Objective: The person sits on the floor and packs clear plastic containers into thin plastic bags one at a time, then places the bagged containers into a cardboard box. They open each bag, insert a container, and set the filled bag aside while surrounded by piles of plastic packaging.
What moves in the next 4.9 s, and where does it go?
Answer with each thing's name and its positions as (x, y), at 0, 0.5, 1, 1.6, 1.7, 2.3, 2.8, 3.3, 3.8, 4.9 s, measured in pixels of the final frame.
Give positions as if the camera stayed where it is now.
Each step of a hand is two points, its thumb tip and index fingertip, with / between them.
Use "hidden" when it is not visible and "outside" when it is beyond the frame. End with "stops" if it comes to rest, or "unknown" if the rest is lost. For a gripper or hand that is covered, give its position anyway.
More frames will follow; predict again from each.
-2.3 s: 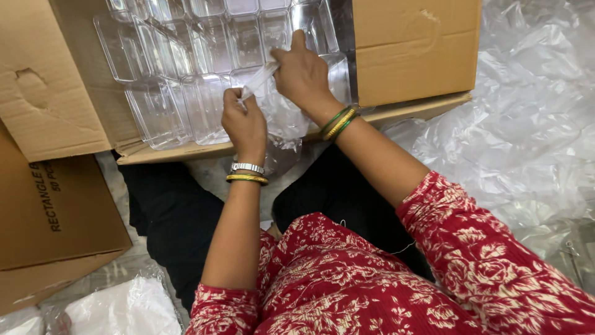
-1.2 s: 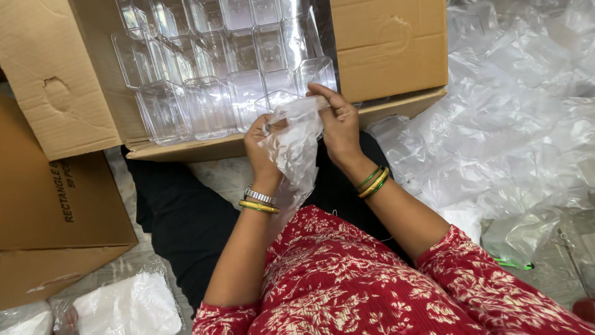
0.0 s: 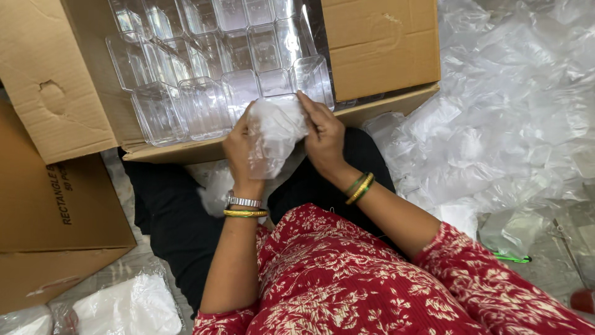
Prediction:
clear rectangular plastic container: (278, 125) (265, 133) (275, 154) (404, 191) (413, 175) (418, 170) hidden hidden hidden hidden
thin translucent plastic bag: (274, 133) (261, 143) (271, 151) (389, 176) (407, 162) (418, 163) hidden hidden hidden hidden
thin translucent plastic bag: hidden hidden hidden hidden hidden hidden hidden (294, 174) (300, 190) (236, 106)
bunch of thin clear plastic bags: (223, 189) (276, 201) (280, 214) (293, 208) (293, 206) (302, 202) (285, 183) (286, 202) (292, 218) (201, 166)
left hand: (260, 121)/(251, 99) (233, 121)/(239, 119) (244, 134)/(249, 135) (287, 145)/(289, 159) (289, 150)/(286, 156) (282, 154)/(285, 149) (298, 160)/(293, 144) (280, 156)/(277, 156) (278, 158)/(279, 155) (219, 109)/(212, 104)
right hand: (308, 119)/(300, 93) (288, 116)/(282, 112) (288, 124)/(287, 128) (400, 148)/(400, 149) (438, 136)/(438, 139) (442, 134)/(484, 119) (393, 141)/(396, 131) (308, 168)/(310, 163) (313, 158)/(312, 160) (258, 91)/(264, 60)

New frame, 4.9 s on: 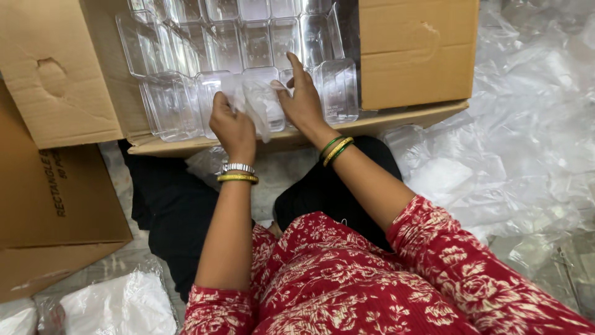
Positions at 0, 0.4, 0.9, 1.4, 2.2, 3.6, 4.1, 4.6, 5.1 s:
clear rectangular plastic container: (263, 98) (259, 102) (291, 122) (306, 178) (477, 154) hidden hidden hidden hidden
thin translucent plastic bag: (255, 104) (246, 110) (273, 118) (302, 182) (490, 152) hidden hidden hidden hidden
bunch of thin clear plastic bags: (212, 166) (211, 164) (272, 173) (285, 225) (312, 209) (314, 201) (304, 196) stops
left hand: (236, 106)/(229, 101) (243, 101)/(233, 92) (266, 122)/(265, 116) (297, 138)/(300, 139) (328, 165)/(325, 154) (310, 161)/(311, 157) (290, 154)/(283, 143) (285, 157)/(279, 144) (284, 157)/(275, 145)
right hand: (278, 90)/(289, 58) (278, 89)/(263, 64) (317, 110)/(305, 78) (333, 141)/(320, 135) (567, 138)/(555, 138) (308, 166)/(312, 153) (317, 152)/(316, 130) (311, 151)/(309, 133) (307, 157)/(304, 132)

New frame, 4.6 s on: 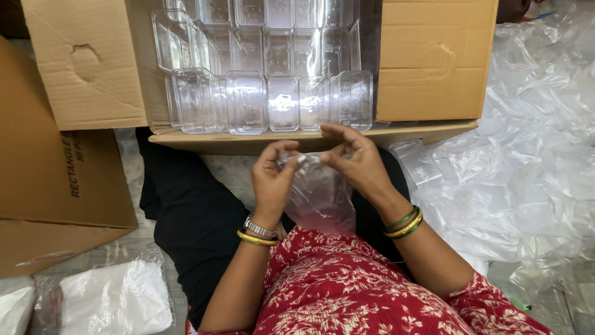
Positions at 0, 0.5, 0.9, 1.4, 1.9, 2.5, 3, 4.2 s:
bunch of thin clear plastic bags: (318, 194) (317, 195) (321, 180) (313, 179) (301, 210) (271, 194) (278, 204) (279, 209)
left hand: (300, 158)/(295, 145) (299, 157)/(291, 146) (301, 159)/(277, 127) (288, 149)/(287, 144) (280, 148)/(286, 154) (273, 145)/(281, 152) (300, 165)/(302, 160) (300, 167)/(309, 168)
right hand: (326, 154)/(325, 136) (321, 160)/(321, 136) (332, 148)/(336, 122) (327, 145)/(322, 142) (324, 148)/(322, 152) (322, 155)/(321, 151) (334, 149)/(333, 142) (328, 153)/(325, 166)

